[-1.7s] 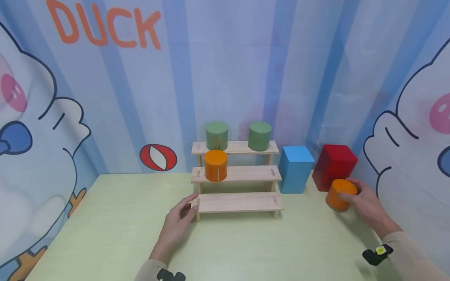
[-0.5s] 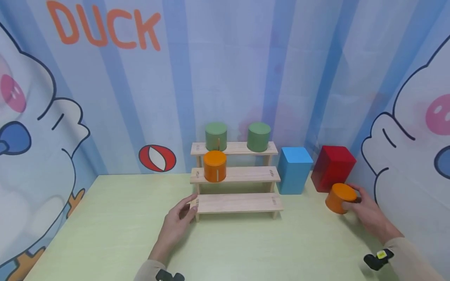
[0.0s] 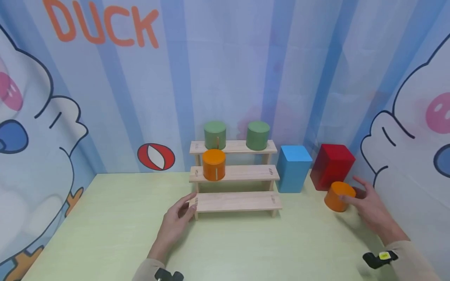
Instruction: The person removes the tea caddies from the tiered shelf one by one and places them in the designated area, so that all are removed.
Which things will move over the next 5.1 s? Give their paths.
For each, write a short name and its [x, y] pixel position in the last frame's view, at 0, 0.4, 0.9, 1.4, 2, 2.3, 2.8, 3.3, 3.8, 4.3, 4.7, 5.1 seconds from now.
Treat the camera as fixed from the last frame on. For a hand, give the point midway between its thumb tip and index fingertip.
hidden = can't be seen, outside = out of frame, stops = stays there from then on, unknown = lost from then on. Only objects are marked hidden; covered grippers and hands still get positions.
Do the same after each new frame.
right hand: [338, 181] [339, 171] [317, 164] [273, 162] [239, 159] [229, 156] [222, 157] [219, 157] [217, 158] stops

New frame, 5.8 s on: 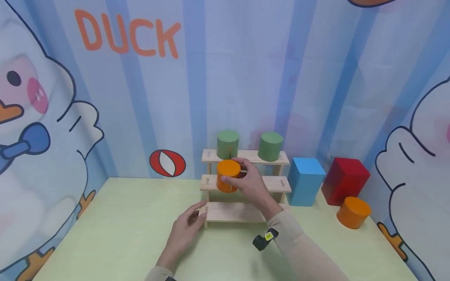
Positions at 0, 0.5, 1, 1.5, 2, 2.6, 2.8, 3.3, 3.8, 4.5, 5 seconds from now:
orange cylindrical tea caddy: [228, 176] [242, 170] [267, 162] [300, 164] [313, 175] [316, 195] [315, 202] [312, 211] [311, 212] stops
right hand: [226, 166] [240, 160] [264, 153] [294, 155] [307, 165] [310, 182] [310, 190] [307, 199] [306, 201] [308, 199] [310, 186]

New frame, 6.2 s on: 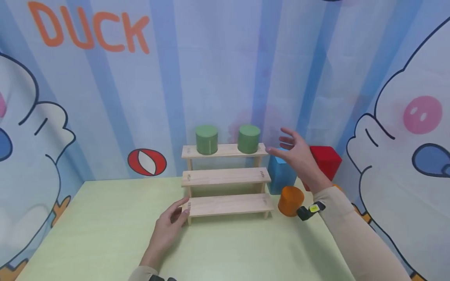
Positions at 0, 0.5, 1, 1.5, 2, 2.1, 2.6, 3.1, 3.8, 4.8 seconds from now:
green cylindrical tea caddy: [248, 139] [248, 139] [248, 139] [249, 139] [249, 139] [249, 139] [249, 139] [256, 137] [275, 136] [322, 153]
right hand: [270, 138] [259, 133] [253, 129] [247, 128] [244, 131] [244, 131] [244, 132] [251, 129] [268, 128] [312, 142]

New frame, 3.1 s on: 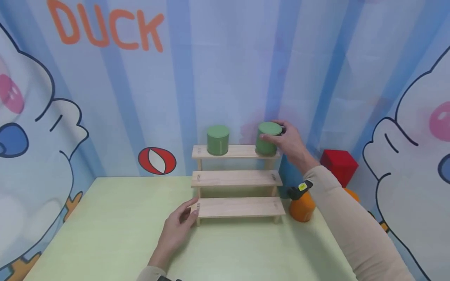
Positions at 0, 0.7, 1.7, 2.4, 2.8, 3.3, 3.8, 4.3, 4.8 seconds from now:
green cylindrical tea caddy: [268, 139] [290, 139] [346, 159] [374, 183] [379, 200] [377, 220] [377, 235] [377, 239] [378, 241]
right hand: [263, 131] [281, 130] [326, 146] [350, 166] [355, 182] [352, 200] [354, 212] [354, 214] [352, 216]

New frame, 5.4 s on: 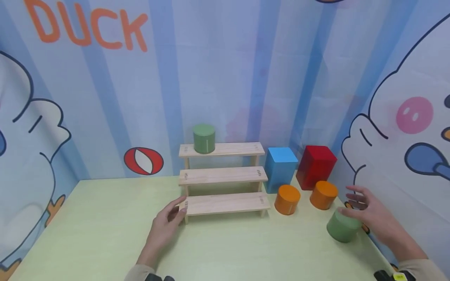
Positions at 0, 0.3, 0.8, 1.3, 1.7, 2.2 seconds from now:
right hand: [332, 190] [313, 173] [274, 148] [247, 141] [230, 133] [215, 131]

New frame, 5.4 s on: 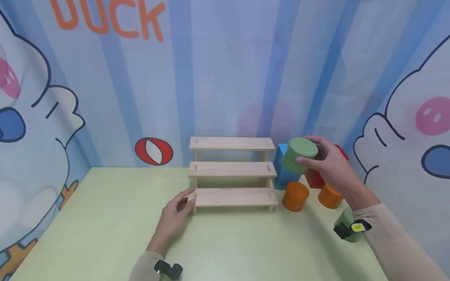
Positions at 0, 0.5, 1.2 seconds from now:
green cylindrical tea caddy: [299, 155] [313, 187] [307, 218]
right hand: [292, 147] [305, 177] [301, 204]

